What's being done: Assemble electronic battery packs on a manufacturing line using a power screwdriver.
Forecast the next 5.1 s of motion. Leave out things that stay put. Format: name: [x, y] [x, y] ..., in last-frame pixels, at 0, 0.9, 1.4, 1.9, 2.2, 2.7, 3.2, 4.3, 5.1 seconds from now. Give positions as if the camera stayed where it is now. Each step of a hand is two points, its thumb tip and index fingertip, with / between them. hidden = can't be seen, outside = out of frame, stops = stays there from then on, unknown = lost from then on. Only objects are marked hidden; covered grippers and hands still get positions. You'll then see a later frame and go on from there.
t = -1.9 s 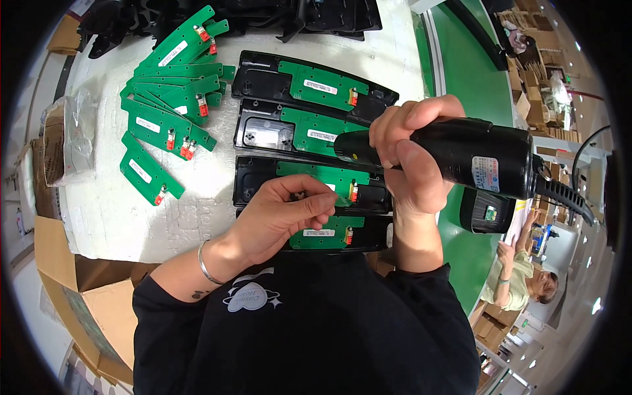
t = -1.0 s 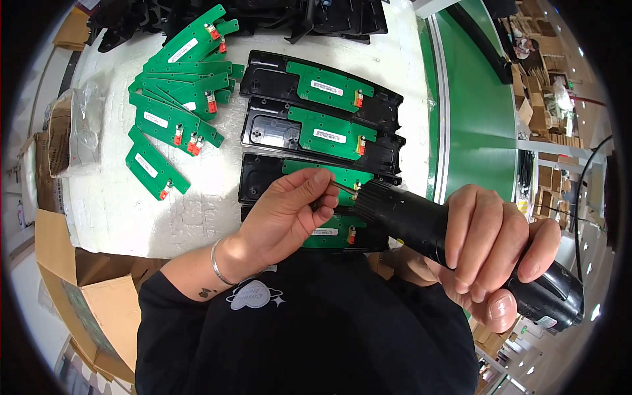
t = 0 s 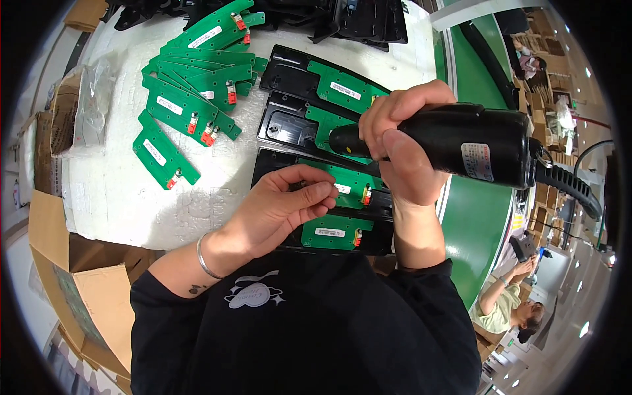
black electric screwdriver: [439, 141] [479, 241] [481, 222] [461, 123] [454, 116] [462, 120] [494, 229] [445, 81] [508, 250]
handful of small black screws: hidden hidden hidden [333, 207] [321, 188] hidden hidden hidden hidden
left hand: [319, 183]/[330, 179] [333, 166]/[344, 173] [327, 162]/[339, 169] [339, 176]/[362, 188] [342, 187]/[353, 189] [323, 163]/[335, 160] [326, 158]/[350, 162] [326, 171]/[336, 169] [295, 146]/[319, 138]
right hand: [380, 133]/[397, 107] [505, 296]/[538, 263] [512, 273]/[543, 238] [435, 106]/[447, 78] [422, 100]/[432, 74] [424, 108]/[446, 81] [508, 283]/[544, 246] [411, 73]/[418, 50] [479, 275]/[501, 238]

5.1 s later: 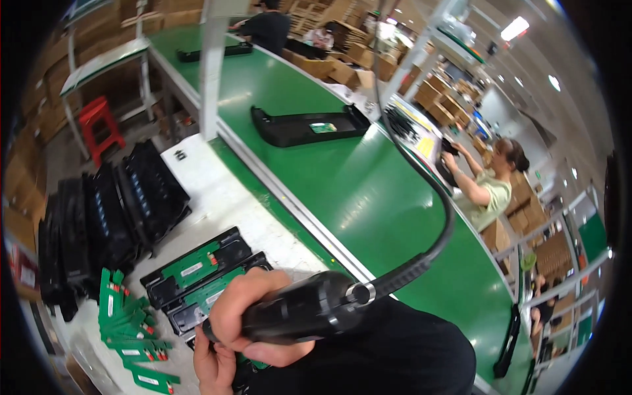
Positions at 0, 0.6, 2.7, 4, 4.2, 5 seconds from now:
black electric screwdriver: [281, 314] [196, 255] [308, 313] [302, 290] [308, 297] [255, 317]
left hand: [199, 328]/[207, 311] [225, 334]/[234, 322] [214, 340]/[220, 325] [221, 338]/[226, 338] [216, 350]/[213, 337] [216, 349]/[220, 340]
right hand: [254, 356]/[233, 337] [172, 276]/[163, 254] [288, 362]/[276, 339] [277, 322]/[269, 296] [278, 335]/[265, 304] [247, 320]/[236, 292]

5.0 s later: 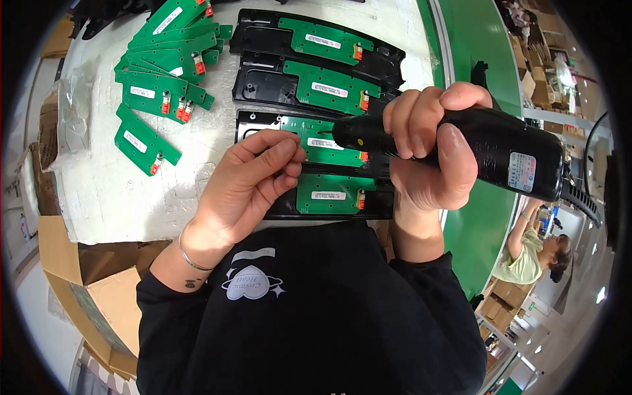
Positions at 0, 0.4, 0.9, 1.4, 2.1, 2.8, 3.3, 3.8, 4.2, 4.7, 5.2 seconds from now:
black electric screwdriver: [454, 144] [441, 131] [480, 212] [470, 207] [439, 107] [530, 226] [543, 248] [504, 184] [474, 147] [463, 136] [448, 110]
handful of small black screws: hidden hidden hidden [325, 186] [292, 179] hidden hidden [305, 185] hidden hidden hidden
left hand: [278, 144]/[292, 137] [283, 144]/[297, 136] [308, 152]/[322, 147] [324, 148]/[357, 161] [327, 178]/[334, 181] [311, 159]/[322, 151] [298, 140]/[309, 147] [294, 144]/[334, 159] [294, 171]/[308, 171] [291, 174]/[301, 173] [288, 163]/[298, 166]
right hand: [445, 138]/[454, 92] [399, 115]/[405, 79] [525, 286]/[564, 245] [499, 270]/[538, 221] [395, 93]/[407, 56] [540, 296]/[572, 246] [501, 282]/[545, 245] [459, 184]/[476, 136] [430, 144]/[444, 104] [423, 147]/[435, 106] [402, 120]/[414, 82]

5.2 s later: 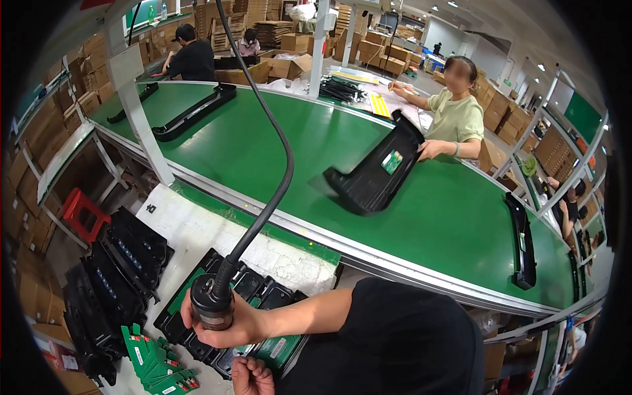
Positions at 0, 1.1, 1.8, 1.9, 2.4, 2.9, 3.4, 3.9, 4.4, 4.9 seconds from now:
black electric screwdriver: [212, 302] [195, 345] [189, 352] [189, 351] [254, 352] [229, 300] [218, 290] [205, 285] [234, 320] [267, 327]
handful of small black screws: hidden hidden hidden hidden hidden [278, 351] [264, 360] hidden hidden hidden
left hand: [238, 365]/[244, 361] [251, 376]/[254, 370] [246, 373]/[246, 366] [246, 372]/[245, 364] [242, 358]/[245, 349] [264, 346]/[274, 330] [265, 348]/[271, 341] [262, 348]/[261, 337] [258, 344]/[258, 335] [256, 343]/[263, 337]
right hand: [204, 340]/[192, 324] [191, 349]/[172, 332] [188, 358]/[177, 348] [188, 357]/[176, 346] [270, 379]/[252, 350] [225, 301]/[207, 280] [211, 305]/[201, 290] [202, 303]/[191, 294] [247, 320]/[219, 305] [294, 343]/[266, 318]

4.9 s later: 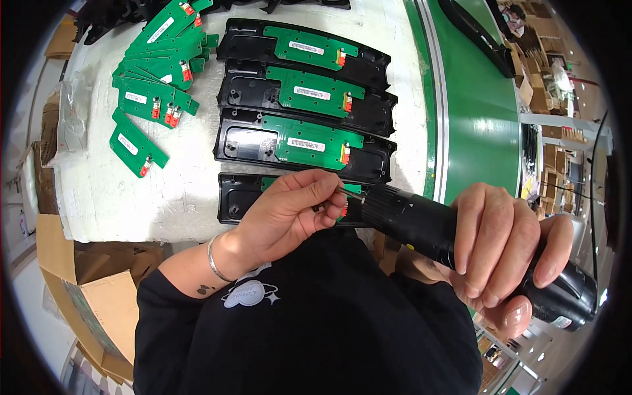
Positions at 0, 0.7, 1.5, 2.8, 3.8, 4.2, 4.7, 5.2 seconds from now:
black electric screwdriver: [474, 247] [460, 142] [486, 150] [489, 170] [512, 193] [516, 201] [504, 204] [497, 218]
black housing with green circuit board: [302, 142] [302, 142] [302, 142] [338, 130] [310, 129] [315, 147] [312, 144] [315, 124]
left hand: [323, 177]/[339, 184] [329, 193]/[350, 199] [320, 179]/[332, 175] [339, 76]/[352, 85] [316, 103]/[320, 100] [297, 121]/[288, 117] [312, 121]/[308, 115] [313, 226]/[327, 204]
right hand: [499, 318]/[541, 276] [438, 134]/[442, 88] [450, 151]/[473, 122] [494, 158]/[496, 129] [506, 183]/[506, 171] [514, 186]/[516, 163] [524, 205]/[529, 172] [515, 225]/[522, 196]

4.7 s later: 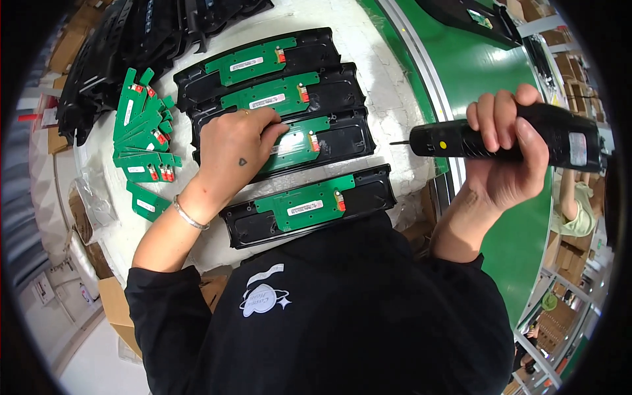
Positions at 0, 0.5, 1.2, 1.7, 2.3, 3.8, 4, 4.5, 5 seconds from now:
black electric screwdriver: [504, 138] [498, 161] [486, 148] [424, 142] [512, 197] [469, 229] [428, 244] [477, 261] [478, 246]
black housing with green circuit board: [288, 147] [279, 129] stops
black housing with green circuit board: [308, 205] [304, 190] [298, 173] [298, 173] [298, 173] [298, 173] [298, 173] [298, 173] hidden
left hand: [279, 127]/[272, 123] [318, 222]/[322, 198] [296, 156]/[315, 156] [291, 180]/[304, 189] [290, 157]/[303, 156] [265, 160]/[288, 140] [331, 159]/[355, 128] [280, 203]/[306, 172] [339, 211]/[374, 141]
right hand: [531, 131]/[521, 83] [524, 163]/[523, 120] [472, 159]/[469, 114] [389, 169]/[391, 145] [477, 232]/[479, 166] [403, 268]/[420, 191] [365, 234]/[373, 204] [421, 276]/[445, 215] [428, 229]/[451, 172]

